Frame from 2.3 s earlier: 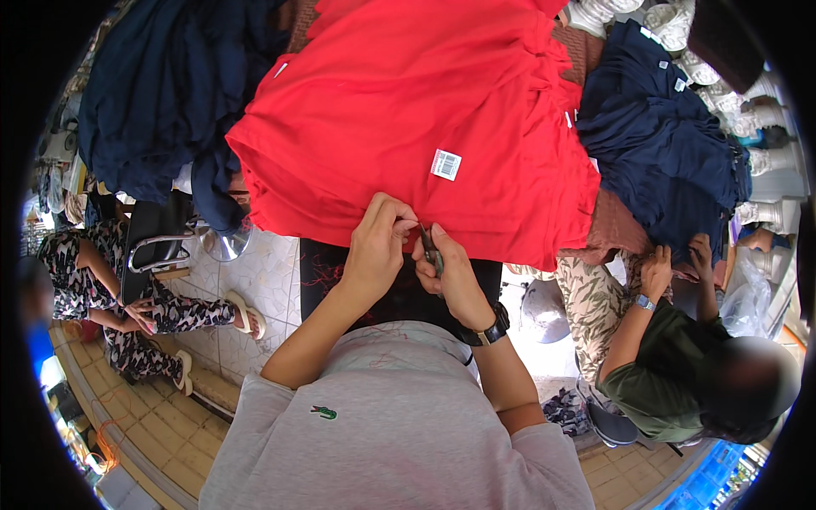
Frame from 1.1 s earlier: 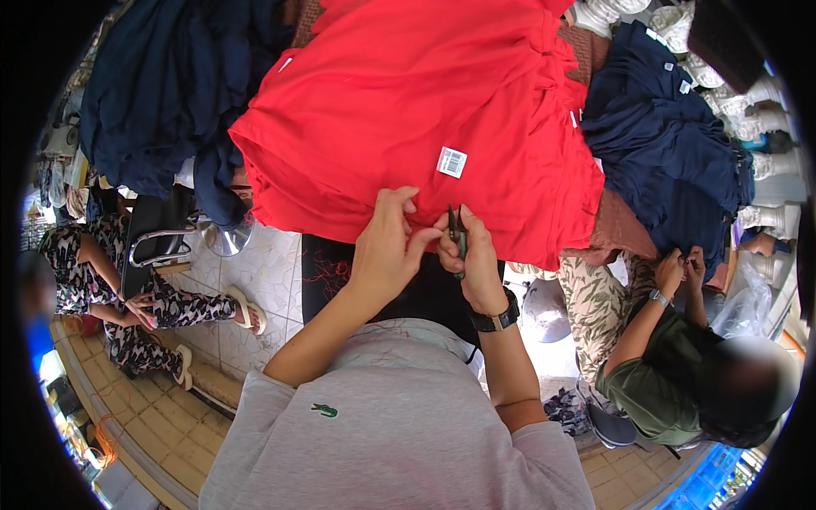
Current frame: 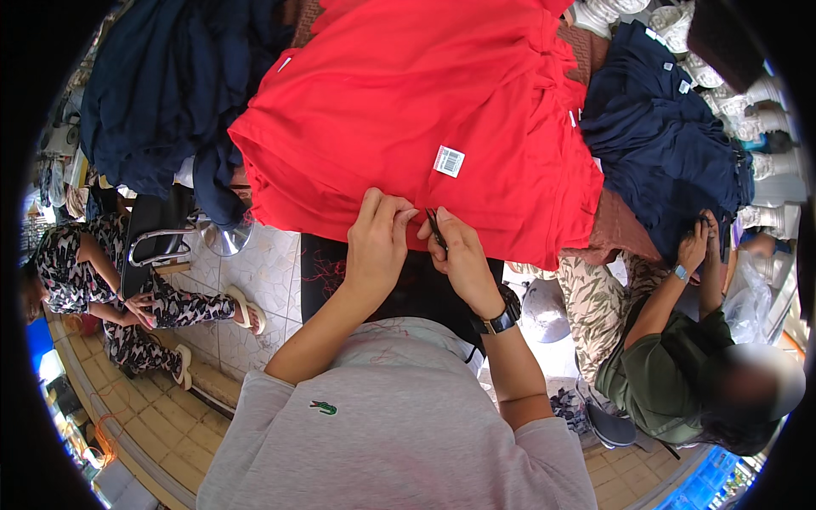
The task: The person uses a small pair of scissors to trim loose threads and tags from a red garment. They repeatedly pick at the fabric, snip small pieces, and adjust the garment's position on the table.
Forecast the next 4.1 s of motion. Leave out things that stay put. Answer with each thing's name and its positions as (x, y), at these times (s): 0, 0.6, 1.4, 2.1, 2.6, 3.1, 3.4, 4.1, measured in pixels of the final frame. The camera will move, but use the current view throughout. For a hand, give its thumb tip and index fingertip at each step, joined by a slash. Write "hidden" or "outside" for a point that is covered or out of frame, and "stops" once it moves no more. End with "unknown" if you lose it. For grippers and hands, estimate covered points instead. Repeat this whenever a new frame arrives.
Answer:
small black thread snips: (436, 229) (447, 231) (461, 233) (450, 233) (462, 225) (440, 243) (430, 237) (416, 233)
right hand: (445, 208)/(425, 239) (425, 210)/(420, 241) (461, 207)/(448, 240) (454, 205)/(438, 240) (434, 223)/(443, 218) (443, 215)/(424, 249) (437, 208)/(417, 245) (425, 205)/(404, 245)

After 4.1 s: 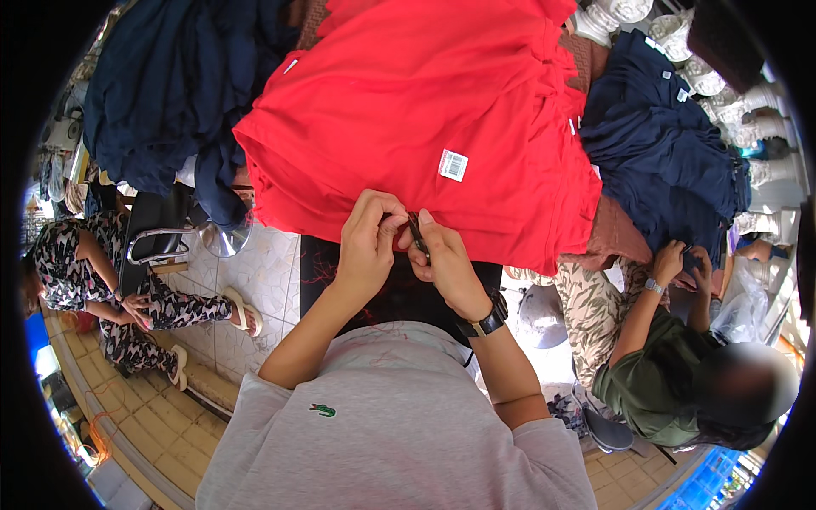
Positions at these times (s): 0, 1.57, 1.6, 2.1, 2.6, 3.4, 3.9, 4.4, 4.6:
small black thread snips: (418, 237) (532, 207) (525, 202) (497, 204) (495, 209) (450, 179) hidden hidden hidden
red sleeveless shirt: (418, 134) (429, 102) stops
left hand: (397, 212)/(397, 214) (397, 162)/(398, 143) (399, 156)/(402, 136) (453, 185)/(449, 161) (431, 152)/(426, 155) (431, 147)/(428, 151) (451, 177)/(434, 169) (435, 158)/(422, 156) (446, 155)/(435, 153)
right hand: (428, 209)/(406, 248) (501, 183)/(501, 186) (500, 180)/(502, 182) (475, 194)/(485, 185) (468, 196)/(482, 187) (441, 176)/(450, 175) (485, 170)/(483, 161) stops

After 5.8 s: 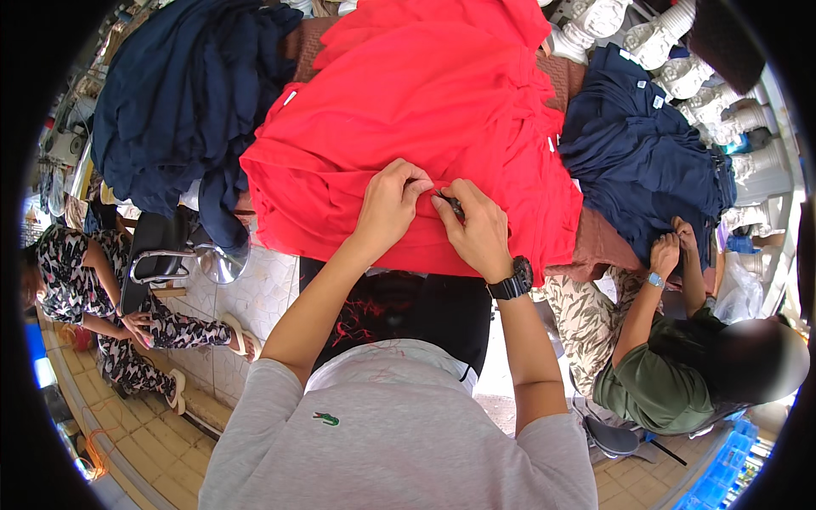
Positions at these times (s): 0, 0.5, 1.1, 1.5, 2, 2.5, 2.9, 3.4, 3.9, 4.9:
small black thread snips: (451, 204) (469, 208) (460, 207) (454, 206) (447, 205) (486, 219) (485, 218) (484, 220) (489, 260) (473, 145)
red sleeveless shirt: (416, 133) (414, 133) (417, 130) (416, 131) (415, 131) (414, 133) (415, 136) (414, 138) (414, 150) (400, 104)
left hand: (424, 182)/(422, 182) (418, 206)/(415, 204) (441, 196)/(429, 187) (427, 186)/(421, 186) (427, 187)/(422, 188) (434, 215)/(432, 196) (437, 194)/(429, 193) (404, 265)/(414, 258) (343, 214)/(339, 216) (320, 118)/(329, 97)
right hand: (440, 200)/(450, 198) (450, 199)/(461, 199) (468, 199)/(469, 190) (460, 203)/(463, 198) (440, 200)/(447, 199) (459, 208)/(476, 192) (457, 211)/(473, 195) (457, 211)/(471, 196) (478, 246)/(480, 236) (434, 128)/(474, 85)

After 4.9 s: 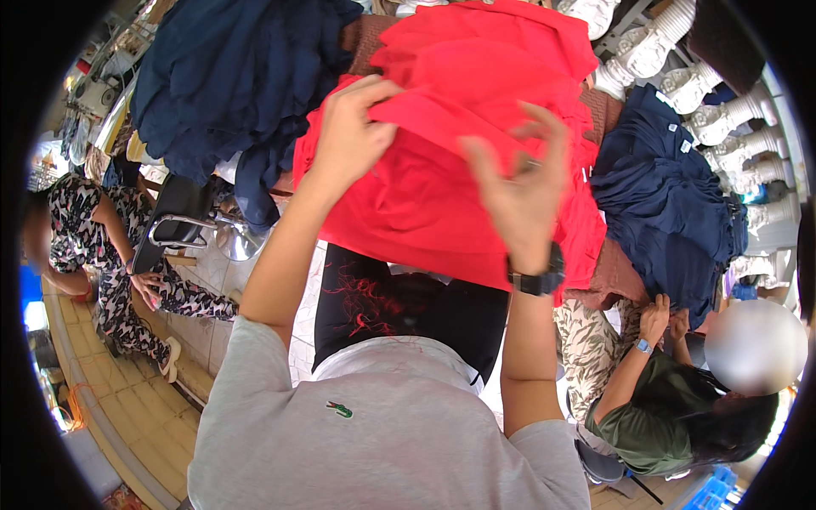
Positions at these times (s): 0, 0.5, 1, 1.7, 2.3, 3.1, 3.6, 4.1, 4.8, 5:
small black thread snips: (527, 166) (569, 77) (528, 68) hidden hidden (430, 75) (402, 95) (528, 59) (707, 63) hidden
red sleeveless shirt: (459, 115) (456, 90) (441, 94) (460, 141) (451, 180) (462, 163) (468, 160) (397, 104) (488, 115) (473, 69)
left hand: (385, 114)/(397, 95) (365, 114)/(380, 114) (340, 94)/(387, 98) (281, 196)/(296, 139) (314, 235)/(311, 203) (382, 263)/(384, 245) (377, 254)/(365, 245) (255, 104)/(277, 95) (304, 18)/(326, 13) outside
right hand: (494, 144)/(536, 112) (549, 73)/(546, 60) (514, 72)/(508, 59) (598, 196)/(608, 182) (549, 301)/(557, 290) (421, 86)/(417, 81) (416, 90)/(399, 88) outside (700, 31)/(694, 36) (683, 52)/(682, 67)

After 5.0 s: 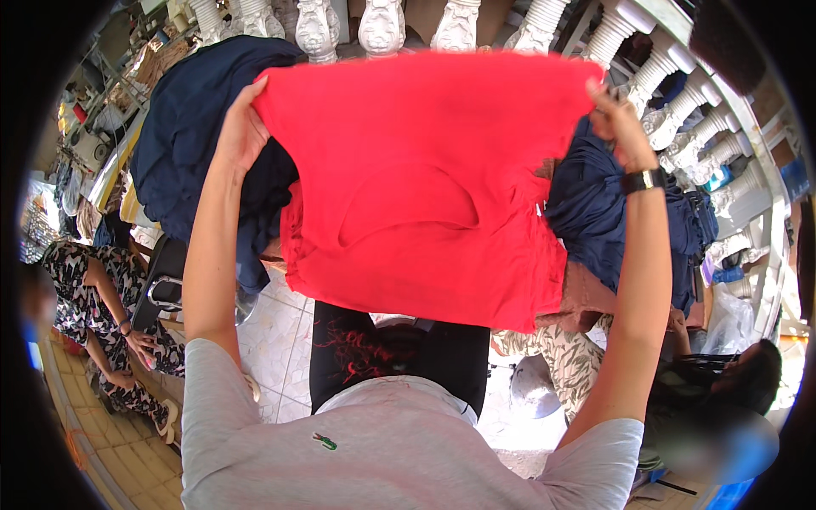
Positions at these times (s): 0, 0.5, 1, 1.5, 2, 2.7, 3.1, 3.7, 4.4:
small black thread snips: hidden hidden hidden (652, 82) (557, 179) (522, 301) (506, 305) (524, 306) (446, 180)
red sleeveless shirt: (423, 134) (423, 131) (435, 72) (463, 62) (449, 99) stops
red sleeveless shirt: (423, 274) (423, 274) (423, 274) (423, 274) (423, 274) (423, 274) (423, 274) (423, 274) (420, 236)
left hand: (261, 82)/(277, 78) (221, 34)/(234, 18) (190, 8)/outside outside (402, 156)/(409, 147) (431, 319)/(429, 320) (467, 259)/(463, 237) (400, 190)/(391, 166) (396, 177)/(392, 179)
right hand: (602, 73)/(605, 87) (631, 85)/(622, 93) (702, 92)/(692, 99) (648, 37)/(647, 42) (541, 178)/(543, 176) (505, 291)/(506, 288) (491, 294)/(494, 291) (504, 293)/(508, 290) (443, 181)/(447, 174)

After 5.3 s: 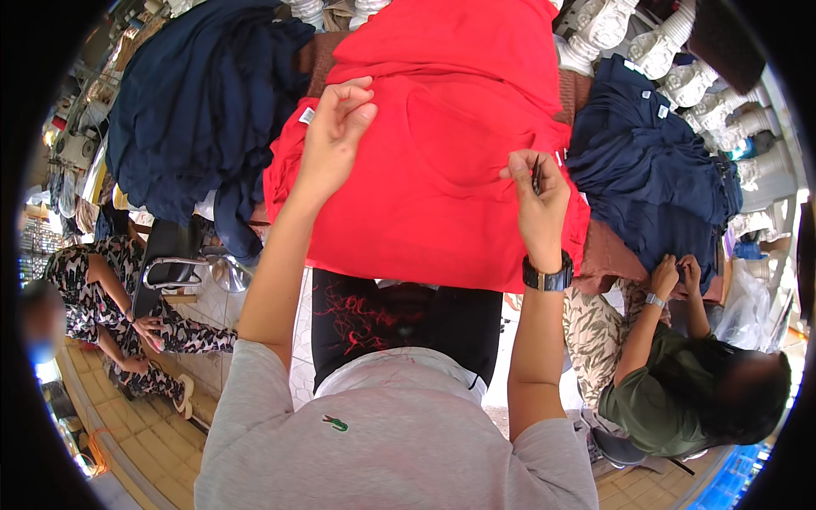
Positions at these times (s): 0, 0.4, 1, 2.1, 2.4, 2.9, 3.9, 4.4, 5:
small black thread snips: (537, 178) (501, 164) (479, 133) (466, 128) (470, 117) (467, 162) (476, 249) (483, 257) (483, 256)
left hand: (372, 107)/(368, 96) (441, 124)/(436, 117) (440, 115)/(435, 115) (444, 119)/(445, 123) (382, 106)/(369, 96) (400, 186)/(393, 127) (455, 207)/(456, 185) (451, 195)/(449, 194) (433, 247)/(428, 241)
right hand: (513, 158)/(509, 161) (484, 157)/(491, 153) (469, 132)/(485, 123) (459, 122)/(467, 122) (450, 110)/(458, 109) (432, 152)/(439, 146) (442, 244)/(457, 226) (449, 251)/(461, 235) (452, 249)/(457, 235)

